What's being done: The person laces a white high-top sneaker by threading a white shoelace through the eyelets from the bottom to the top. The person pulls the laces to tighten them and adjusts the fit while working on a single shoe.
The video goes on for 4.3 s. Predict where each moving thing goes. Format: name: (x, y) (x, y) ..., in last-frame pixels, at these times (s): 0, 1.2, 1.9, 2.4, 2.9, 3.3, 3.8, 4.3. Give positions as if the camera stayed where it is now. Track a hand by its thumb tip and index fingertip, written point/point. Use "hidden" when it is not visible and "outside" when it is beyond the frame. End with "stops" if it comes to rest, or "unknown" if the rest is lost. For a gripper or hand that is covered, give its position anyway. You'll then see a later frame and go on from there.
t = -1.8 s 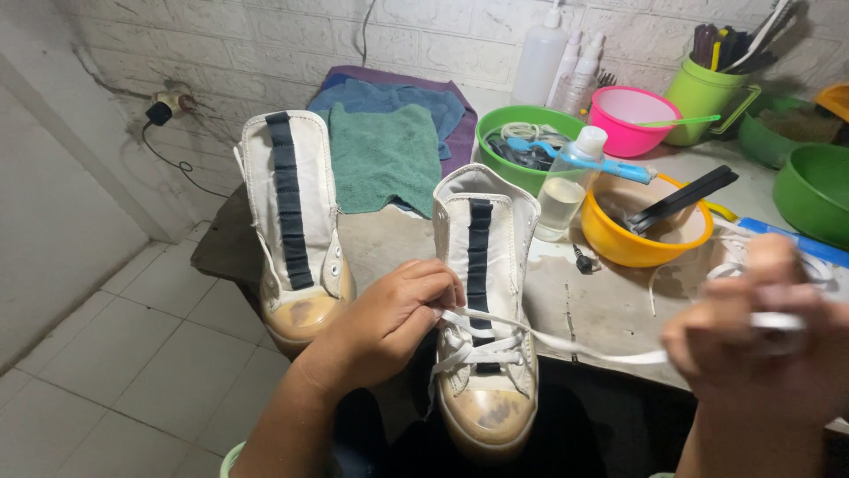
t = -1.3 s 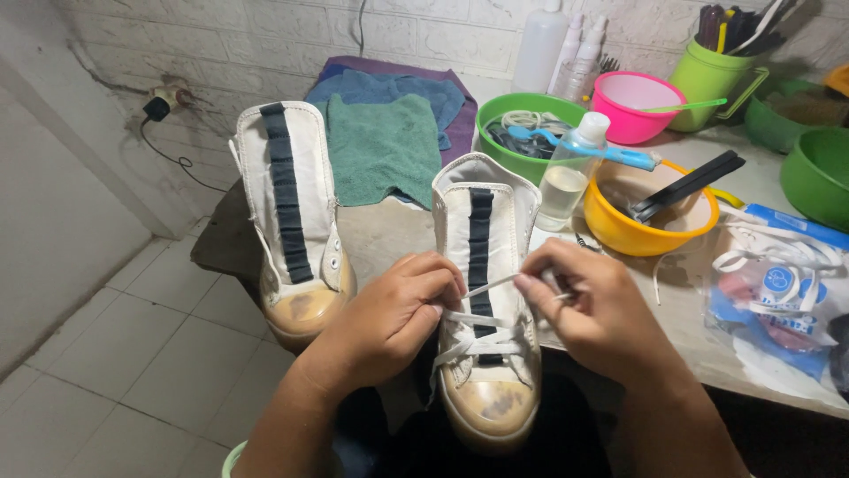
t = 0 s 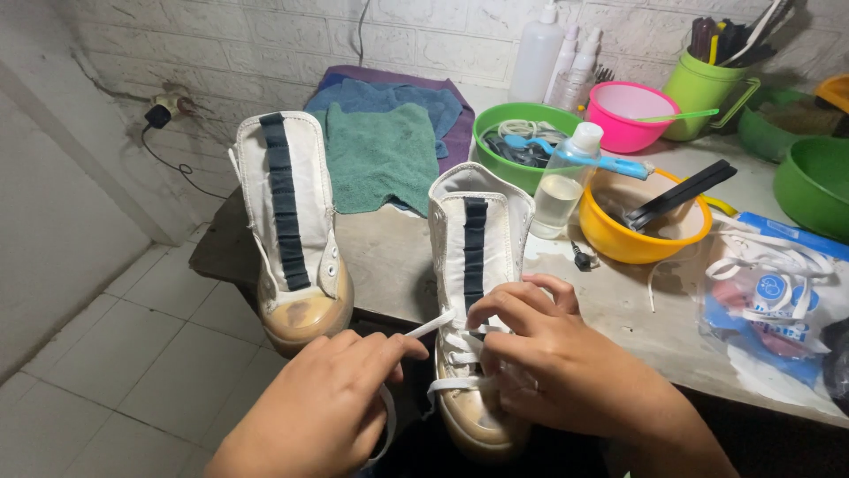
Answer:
white shoelace: (448, 339) (550, 340) (535, 355) (542, 320) (540, 322) (520, 331) (517, 331) (512, 333)
left hand: (383, 404)/(424, 356) (493, 477)/outside (527, 352)/(515, 354) (542, 308)/(511, 312) (534, 309)/(503, 305) (500, 288)/(482, 291) (502, 313)/(486, 303) (504, 303)/(487, 302)
right hand: (501, 377)/(496, 374) (638, 368)/(669, 403) (562, 370)/(542, 332) (557, 315)/(547, 313) (539, 312)/(529, 284) (551, 315)/(547, 319) (550, 322)/(552, 327) (540, 330)/(532, 318)

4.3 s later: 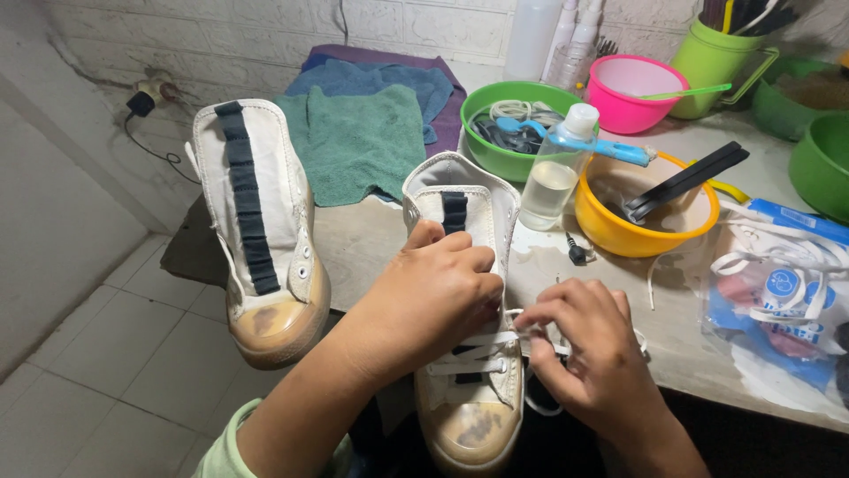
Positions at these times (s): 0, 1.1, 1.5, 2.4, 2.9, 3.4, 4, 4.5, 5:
white shoelace: (501, 340) (473, 326) (472, 333) (468, 332) (486, 331) (499, 333) (497, 336) (465, 332) (428, 340)
left hand: (493, 307)/(476, 306) (402, 283)/(397, 284) (412, 283)/(406, 288) (401, 287)/(397, 302) (468, 314)/(465, 301) (460, 330)/(475, 328) (477, 328)/(462, 325) (430, 340)/(410, 327) (126, 420)/(179, 394)
right hand: (531, 338)/(523, 324) (517, 313)/(526, 330) (522, 335)/(529, 354) (522, 342)/(520, 332) (523, 317)/(525, 314) (535, 345)/(533, 333) (515, 316)/(503, 352) (509, 329)/(508, 325) (522, 318)/(524, 330)

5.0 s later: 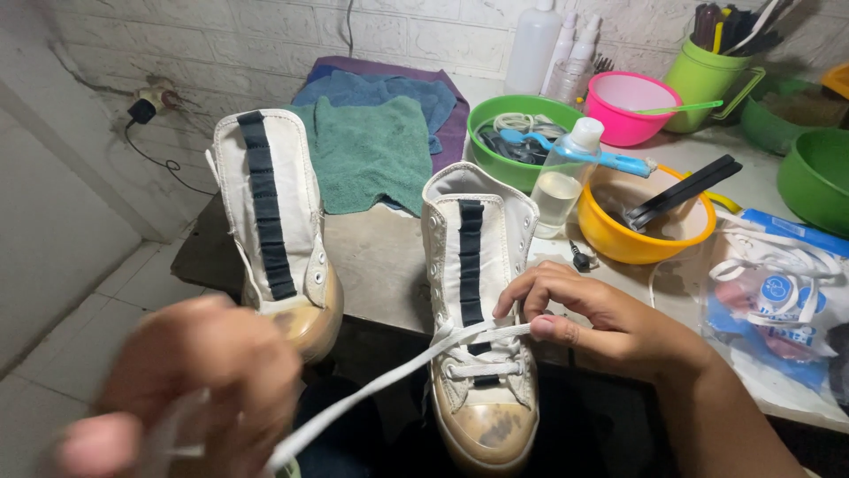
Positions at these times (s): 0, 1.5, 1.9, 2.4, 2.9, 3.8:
white high-top sneaker: (479, 313) (471, 313) (475, 317) (470, 318) (470, 318) (566, 321)
white shoelace: (451, 343) (423, 334) (376, 406) (393, 324) (468, 321) (558, 349)
left hand: (178, 419)/(218, 396) (277, 320)/(300, 358) (225, 451)/(232, 431) (131, 322)/(117, 321) (323, 314)/(246, 222) (521, 321)/(519, 262)
right hand: (535, 322)/(536, 335) (537, 289)/(517, 280) (425, 364)/(424, 336) (492, 264)/(486, 256) (780, 247)/(785, 235) (582, 471)/(554, 427)

